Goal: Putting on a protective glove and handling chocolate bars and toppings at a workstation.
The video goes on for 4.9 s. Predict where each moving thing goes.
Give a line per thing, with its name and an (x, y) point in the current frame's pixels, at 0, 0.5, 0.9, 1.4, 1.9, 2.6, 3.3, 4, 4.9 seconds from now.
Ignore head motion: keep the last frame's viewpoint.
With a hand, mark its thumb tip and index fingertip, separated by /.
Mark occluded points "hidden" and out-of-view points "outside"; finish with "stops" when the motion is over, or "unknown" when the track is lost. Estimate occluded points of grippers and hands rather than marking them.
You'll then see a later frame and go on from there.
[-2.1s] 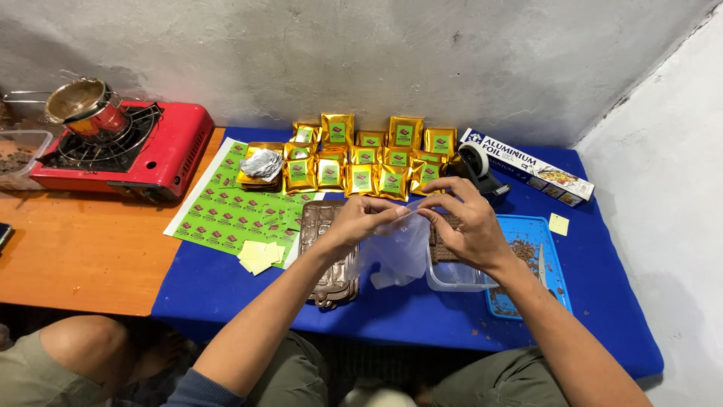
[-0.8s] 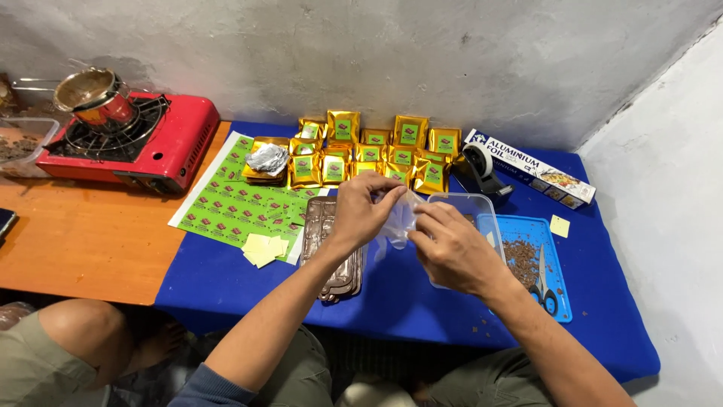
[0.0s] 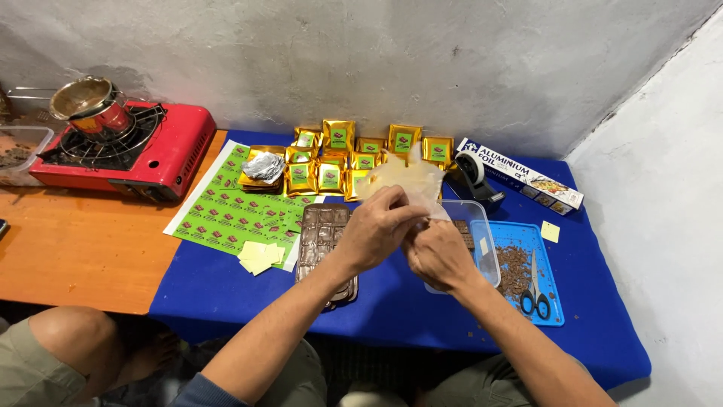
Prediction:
left hand: (418, 217)/(424, 214) (438, 233)/(433, 236) (447, 253)/(441, 253) (448, 262)/(445, 262) (466, 277)/(470, 268) (450, 272)/(448, 234) (464, 255)/(467, 233) (455, 249)/(457, 239) (477, 276)/(464, 279)
right hand: (408, 233)/(413, 248) (415, 230)/(418, 238) (413, 223)/(418, 218) (419, 218)/(432, 197) (411, 191)/(438, 155) (421, 175)/(468, 133) (473, 144)/(531, 121) (503, 153)/(503, 135) (548, 163)/(521, 129)

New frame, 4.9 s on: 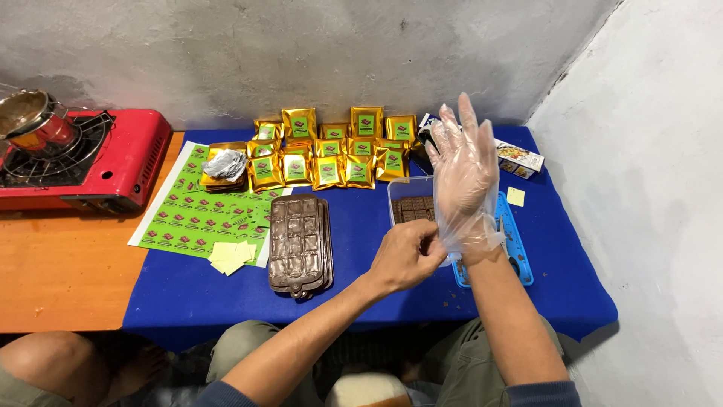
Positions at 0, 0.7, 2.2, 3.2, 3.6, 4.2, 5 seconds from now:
stack of brown chocolate molds: (299, 244) (299, 244) (298, 240) (311, 238) (337, 227) (345, 225) (349, 230)
left hand: (441, 246)/(428, 252) (396, 228)/(378, 219) (296, 227)/(266, 219) (316, 217)/(300, 222) (339, 206)/(321, 210) (340, 208)/(322, 216) (337, 228)/(326, 231)
right hand: (486, 127)/(465, 97) (448, 216)/(455, 218) (301, 252)/(328, 234) (316, 240)/(329, 231) (347, 225)/(363, 218) (342, 232)/(374, 218) (404, 257)/(413, 248)

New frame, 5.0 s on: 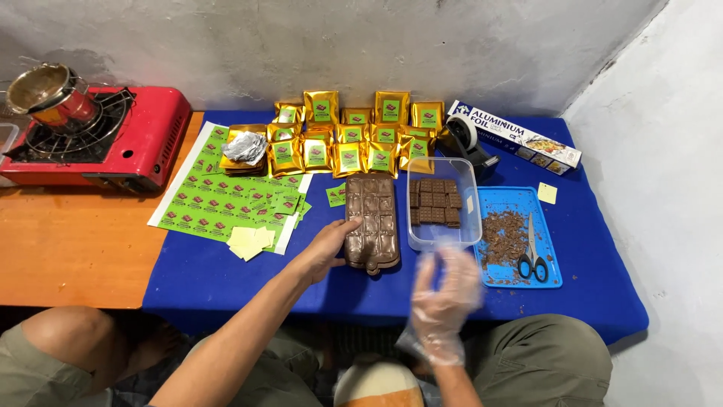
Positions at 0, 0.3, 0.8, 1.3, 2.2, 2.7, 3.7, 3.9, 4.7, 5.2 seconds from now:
stack of brown chocolate molds: (372, 222) (371, 221) (371, 221) (371, 222) (375, 234) stops
left hand: (361, 219)/(347, 220) (364, 217)/(355, 221) (366, 222)/(351, 224) (362, 227)/(336, 224) (390, 269)/(390, 270) (390, 269)/(385, 265) (386, 264)/(382, 263) (386, 267)/(381, 267) (387, 263)/(380, 266) (382, 270)/(379, 266)
right hand: (432, 254)/(441, 244) (373, 260)/(401, 242) (381, 257)/(405, 239) (386, 247)/(399, 238) (400, 275)/(405, 266) (403, 272)/(400, 269) (400, 265)/(397, 266) (400, 264)/(397, 265) (399, 270)/(396, 265) (401, 278)/(396, 265)

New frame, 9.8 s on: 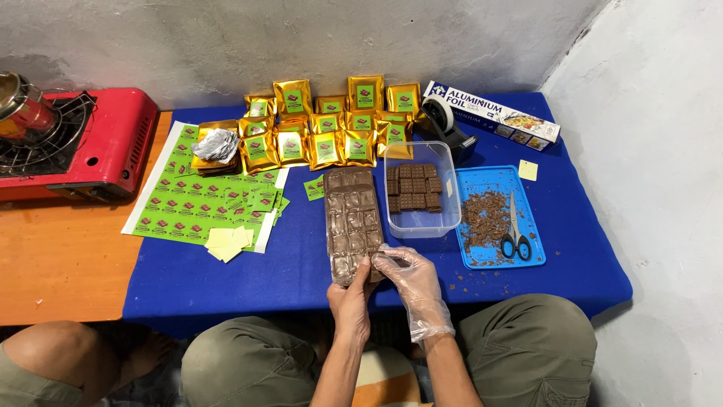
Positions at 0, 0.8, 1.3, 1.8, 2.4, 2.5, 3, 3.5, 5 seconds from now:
black-handled scissors: (514, 234) (514, 234) (514, 234) (514, 234) (514, 234) (514, 234) (514, 234) (512, 228) (496, 236)
small chocolate piece: (377, 261) (378, 258) (381, 254) (387, 250) (405, 216) (406, 214) (407, 212) (414, 204) (447, 204)
left hand: (368, 260)/(363, 255) (363, 259)/(362, 255) (357, 273)/(359, 275) (368, 287)/(386, 286) (405, 206)/(407, 213) (406, 203)/(409, 210) (407, 203)/(407, 207) (416, 201)/(413, 194) (449, 206)/(447, 192)
right hand: (375, 261)/(380, 251) (377, 260)/(380, 253) (379, 256)/(385, 252) (385, 256)/(390, 245) (406, 214)/(406, 208) (408, 213)/(409, 205) (424, 214)/(431, 195) (502, 244)/(510, 238) (482, 249)/(491, 243)

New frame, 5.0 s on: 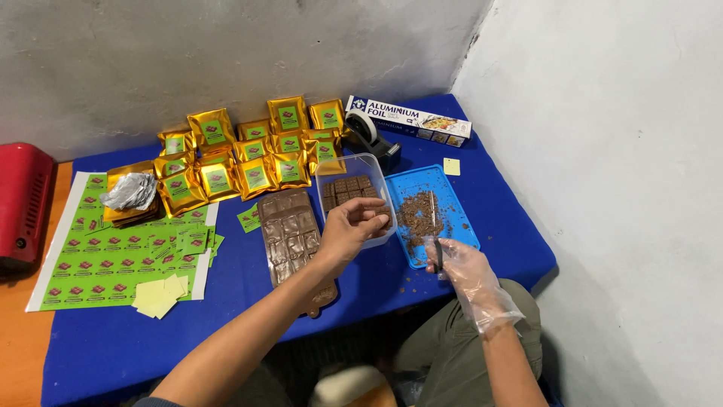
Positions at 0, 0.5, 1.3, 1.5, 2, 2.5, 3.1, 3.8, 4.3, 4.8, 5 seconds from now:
small chocolate piece: (384, 217) (420, 204) (421, 204) (422, 204) (422, 204) (423, 205) (424, 205) (423, 207) (425, 203) stops
left hand: (386, 219)/(382, 204) (421, 204)/(421, 193) (423, 204)/(421, 191) (423, 204)/(421, 192) (423, 205)/(422, 193) (423, 206)/(422, 193) (425, 206)/(424, 196) (428, 207)/(426, 196) (425, 207)/(422, 195) (423, 200)/(420, 185) (423, 201)/(420, 191)

